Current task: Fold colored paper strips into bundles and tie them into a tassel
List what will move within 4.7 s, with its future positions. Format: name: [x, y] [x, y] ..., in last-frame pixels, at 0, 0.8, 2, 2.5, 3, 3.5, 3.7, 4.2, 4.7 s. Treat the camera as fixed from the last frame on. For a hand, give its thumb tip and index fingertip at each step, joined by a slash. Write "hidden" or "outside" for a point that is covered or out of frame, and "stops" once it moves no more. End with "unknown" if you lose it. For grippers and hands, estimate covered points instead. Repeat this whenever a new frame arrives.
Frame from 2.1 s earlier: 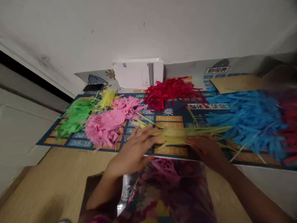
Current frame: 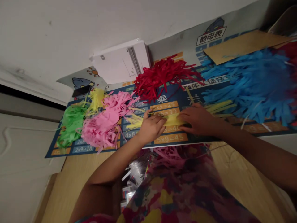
yellow fringed tissue paper: [172, 120] [172, 118] [169, 119] [170, 118] [170, 117] [168, 114] [169, 118] stops
left hand: [165, 126]/[167, 122] [162, 118]/[157, 124] [161, 120]/[162, 122] [159, 119]/[159, 120] [161, 119]/[164, 118] [166, 117]/[164, 118] [163, 120]/[164, 121] [162, 121]/[161, 122] [161, 120]/[162, 120]
right hand: [181, 127]/[179, 122] [180, 113]/[185, 116] [177, 116]/[180, 118] [180, 115]/[183, 116] [177, 115]/[179, 116] [171, 115]/[172, 115] [177, 116]/[176, 119] [180, 115]/[182, 118] [180, 115]/[180, 116]

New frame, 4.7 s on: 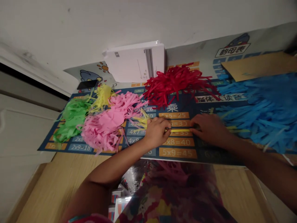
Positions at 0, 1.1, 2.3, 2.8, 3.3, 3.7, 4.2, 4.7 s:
yellow fringed tissue paper: [180, 130] [201, 185] [171, 148] [170, 149] [173, 163] [175, 180] [170, 174] [169, 176]
left hand: [170, 130]/[170, 129] [193, 165]/[194, 164] [174, 130]/[172, 136] [177, 129]/[174, 136] [182, 137]/[178, 140] [182, 152]/[176, 153] [174, 147]/[169, 149] [177, 147]/[173, 147]
right hand: [191, 128]/[190, 128] [195, 170]/[193, 166] [195, 86]/[192, 87] [203, 88]/[199, 90] [211, 94]/[206, 93] [201, 87]/[204, 85] [198, 89]/[201, 90] [197, 106]/[195, 106]

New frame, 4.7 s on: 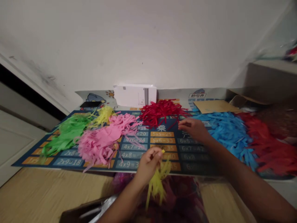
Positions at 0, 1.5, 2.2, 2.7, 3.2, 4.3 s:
yellow fringed tissue paper: [158, 177] [169, 169] [176, 161] [178, 167] [170, 167] [160, 181]
left hand: [164, 151]/[162, 155] [173, 162]/[172, 161] [178, 160]/[181, 161] [180, 158]/[183, 158] [179, 156]/[181, 158] [166, 158]/[163, 157]
right hand: [179, 126]/[178, 126] [177, 161]/[176, 160] [184, 161]/[180, 159] [185, 160]/[181, 160] [239, 116]/[237, 115] [173, 159]/[173, 164]

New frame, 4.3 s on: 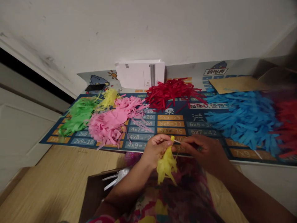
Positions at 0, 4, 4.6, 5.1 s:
yellow fringed tissue paper: [167, 162] [169, 168] stops
green fringed tissue paper: hidden hidden [74, 109] [73, 116]

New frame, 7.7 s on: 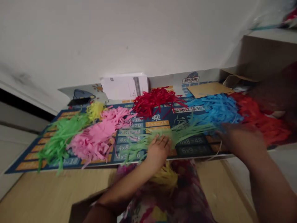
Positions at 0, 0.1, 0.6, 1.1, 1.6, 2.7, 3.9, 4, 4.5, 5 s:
green fringed tissue paper: [166, 138] [161, 139] [159, 137] [164, 137] [164, 137] [162, 134] stops
left hand: [166, 146]/[171, 141] [168, 148]/[172, 142] [127, 147]/[135, 139] [157, 138]/[157, 139] [156, 135]/[155, 135] [157, 137]/[158, 139] [155, 133]/[156, 133] [156, 135]/[157, 136] [155, 135]/[157, 133] [157, 134]/[155, 135]

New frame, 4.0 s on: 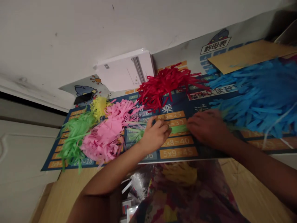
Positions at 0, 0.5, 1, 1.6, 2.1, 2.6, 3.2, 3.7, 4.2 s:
left hand: [169, 131]/[170, 131] [168, 131]/[169, 127] [170, 130]/[168, 131] [168, 131]/[167, 133] [168, 131]/[166, 134] [172, 134]/[173, 136] [175, 132]/[172, 133] [170, 136]/[169, 137] [169, 135]/[169, 137]
right hand: [189, 126]/[188, 127] [186, 131]/[185, 129] [184, 127]/[186, 129] [188, 125]/[191, 127] [188, 124]/[193, 127] [187, 128]/[186, 131] [185, 129]/[183, 132] [191, 129]/[191, 131] [191, 129]/[192, 130]

